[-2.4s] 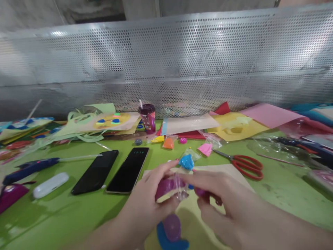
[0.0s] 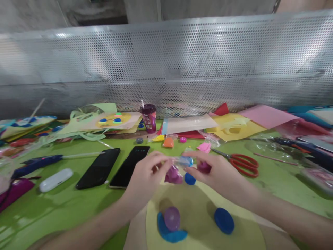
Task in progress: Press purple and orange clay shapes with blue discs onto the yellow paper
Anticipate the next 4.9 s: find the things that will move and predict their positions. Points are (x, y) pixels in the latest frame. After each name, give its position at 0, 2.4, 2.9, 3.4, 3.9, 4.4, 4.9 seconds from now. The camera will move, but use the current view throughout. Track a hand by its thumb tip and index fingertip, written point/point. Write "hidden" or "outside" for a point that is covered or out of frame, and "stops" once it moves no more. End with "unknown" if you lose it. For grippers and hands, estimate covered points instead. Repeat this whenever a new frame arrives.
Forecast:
small plastic bag of purple clay: (174, 173) (167, 156) stops
purple clay strip: (204, 167) (211, 157) hidden hidden hidden (199, 153) (196, 163)
left hand: (170, 160)/(174, 163) (202, 132)/(217, 123) (186, 129)/(203, 123) (185, 132)/(202, 127) (186, 135)/(204, 131) (187, 132)/(198, 136) (192, 156)/(190, 143)
right hand: (188, 166)/(184, 162) (217, 108)/(203, 105) (203, 115)/(190, 108) (199, 121)/(188, 115) (186, 130)/(186, 124) (199, 122)/(195, 123) (201, 164)/(195, 159)

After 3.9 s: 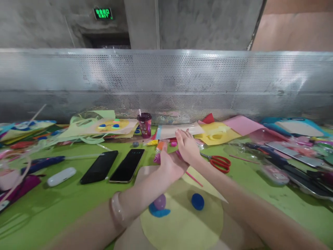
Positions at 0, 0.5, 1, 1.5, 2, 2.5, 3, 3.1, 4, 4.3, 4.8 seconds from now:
purple clay strip: hidden (181, 153) (178, 159) (178, 169) (177, 169) (174, 178) stops
left hand: (172, 139)/(186, 136) (173, 137)/(180, 140) (175, 154)/(175, 145) (172, 168)/(172, 170) (173, 169)/(173, 167) (168, 172)/(172, 175) (168, 171)/(171, 171) (168, 172)/(170, 173) (158, 177)/(170, 172) (157, 187)/(171, 166) (162, 183)/(172, 159)
right hand: (173, 135)/(174, 131) (181, 129)/(179, 130) (182, 161)/(178, 157) (183, 171)/(182, 176) (182, 172)/(178, 169) (181, 181)/(176, 180) (178, 180)/(175, 183) (178, 180)/(175, 183) (180, 179)/(176, 182) stops

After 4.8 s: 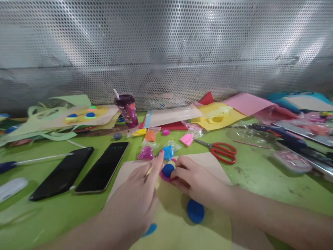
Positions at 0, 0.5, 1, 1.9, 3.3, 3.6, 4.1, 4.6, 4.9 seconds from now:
purple clay strip: (165, 178) (167, 178) (172, 176) hidden (178, 178) stops
left hand: (150, 187)/(163, 154) (149, 203)/(164, 160) (153, 209)/(169, 167) (166, 193)/(181, 154) (161, 201)/(188, 169) (158, 202)/(186, 177) (147, 191)/(179, 179) (150, 193)/(179, 177) (155, 188)/(180, 175)
right hand: (175, 178)/(173, 183) (176, 176)/(175, 182) (187, 171)/(178, 170) (190, 154)/(188, 152) (188, 155)/(186, 154) stops

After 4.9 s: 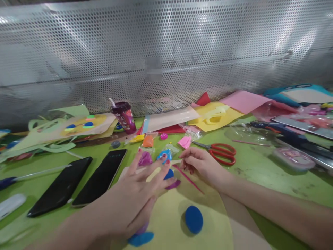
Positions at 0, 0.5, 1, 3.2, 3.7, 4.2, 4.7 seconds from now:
left hand: (152, 196)/(177, 181) (158, 215)/(180, 184) (149, 208)/(171, 166) unknown

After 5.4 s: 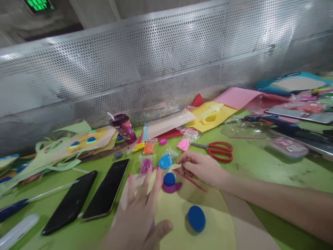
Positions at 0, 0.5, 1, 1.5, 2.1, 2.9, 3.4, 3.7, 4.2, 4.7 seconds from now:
small plastic bag of yellow clay: (138, 147) (138, 147) (138, 147) (138, 147) (138, 147) (138, 147) (144, 138) (173, 154) (170, 153) (171, 152)
right hand: (187, 166)/(180, 166) (187, 167)/(180, 167) (188, 167)/(180, 168) (188, 167)/(179, 168) (187, 167)/(179, 168) (188, 166)/(180, 169) (189, 157)/(182, 153) (180, 159)/(179, 155) (174, 172)/(182, 186) (175, 169)/(183, 180)

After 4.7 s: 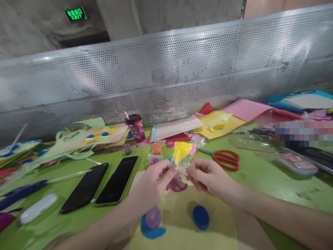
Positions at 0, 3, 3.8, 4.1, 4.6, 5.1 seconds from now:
small plastic bag of yellow clay: (182, 153) (129, 146) stops
small plastic bag of orange clay: (156, 149) (163, 153) (171, 155) (168, 155) (172, 157) (169, 165)
left hand: (179, 166)/(180, 178) (170, 159)/(165, 143) (172, 159)/(177, 162) (171, 160)/(174, 163) (174, 166)/(173, 166) (173, 169)/(172, 152)
right hand: (185, 169)/(190, 181) (172, 164)/(166, 165) (180, 165)/(172, 162) (177, 161)/(175, 165) (184, 154)/(182, 158) (181, 156)/(174, 162)

